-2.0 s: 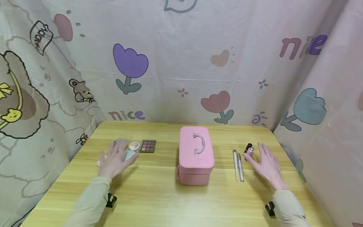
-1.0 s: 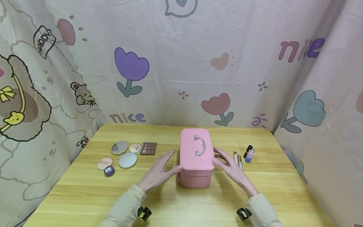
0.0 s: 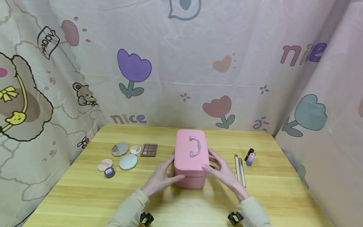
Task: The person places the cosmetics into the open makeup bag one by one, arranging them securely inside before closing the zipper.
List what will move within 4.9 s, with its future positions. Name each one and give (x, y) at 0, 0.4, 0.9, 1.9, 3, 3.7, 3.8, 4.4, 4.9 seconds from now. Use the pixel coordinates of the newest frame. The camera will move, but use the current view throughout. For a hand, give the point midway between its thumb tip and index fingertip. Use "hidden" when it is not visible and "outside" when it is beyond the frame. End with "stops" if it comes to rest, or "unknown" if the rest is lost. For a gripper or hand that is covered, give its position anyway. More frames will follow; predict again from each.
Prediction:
left hand: (178, 165) (176, 162) (178, 160) (191, 153) (186, 153) (171, 155) (171, 155) (153, 150) (145, 151)
right hand: (202, 158) (201, 157) (204, 157) (213, 154) (223, 149) (227, 144) stops

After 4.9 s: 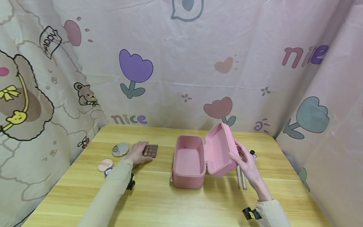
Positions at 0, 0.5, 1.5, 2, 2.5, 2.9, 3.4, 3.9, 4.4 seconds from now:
eyeshadow palette: (150, 151) (150, 150) (155, 147) (163, 142) (175, 141) (184, 142) (191, 146) (193, 148) (192, 150)
left hand: (146, 151) (144, 152) (147, 147) (155, 142) (168, 141) (179, 142) (186, 146) (187, 148) (188, 150)

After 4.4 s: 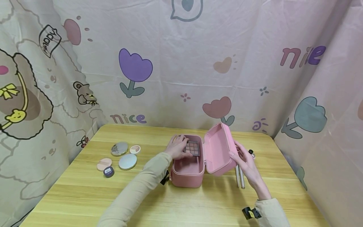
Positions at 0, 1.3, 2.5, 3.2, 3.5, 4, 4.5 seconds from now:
eyeshadow palette: (191, 149) (188, 157) stops
pale blue round compact: (128, 161) (128, 161) (129, 159) (130, 159) (131, 158) (139, 149) (151, 140)
left hand: (187, 149) (170, 135) (125, 163) (125, 164) (126, 163) (135, 149) (148, 140)

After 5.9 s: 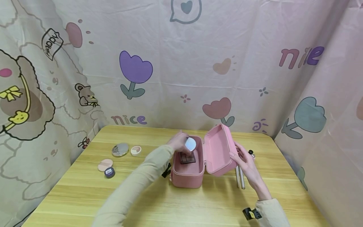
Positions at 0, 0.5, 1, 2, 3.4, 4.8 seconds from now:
pale blue round compact: (189, 144) (190, 146) (187, 155) stops
silver round compact: (120, 149) (120, 149) (120, 149) (120, 149) (122, 148) (151, 138)
left hand: (186, 150) (186, 151) (186, 147) (135, 129) (115, 153) (147, 140)

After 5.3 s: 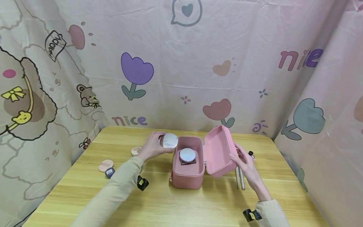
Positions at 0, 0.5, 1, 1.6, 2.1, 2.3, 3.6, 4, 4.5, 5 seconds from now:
silver round compact: (170, 141) (185, 143) (190, 144) (191, 146) (190, 152) stops
left hand: (166, 143) (181, 144) (187, 146) (187, 148) (187, 148) (185, 146) (145, 133) (132, 143) (131, 152) (132, 153)

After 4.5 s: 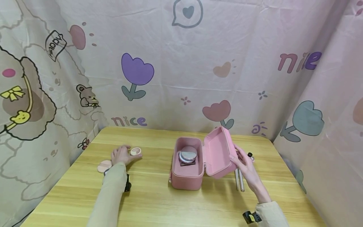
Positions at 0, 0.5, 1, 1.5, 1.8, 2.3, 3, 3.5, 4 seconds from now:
small cream blush pot: (136, 151) (135, 151) (136, 150) (142, 142) (147, 138) (161, 136) (182, 144) (190, 151) (192, 157)
left hand: (131, 152) (131, 154) (132, 152) (138, 144) (144, 140) (158, 138) (180, 147) (188, 155) (190, 162)

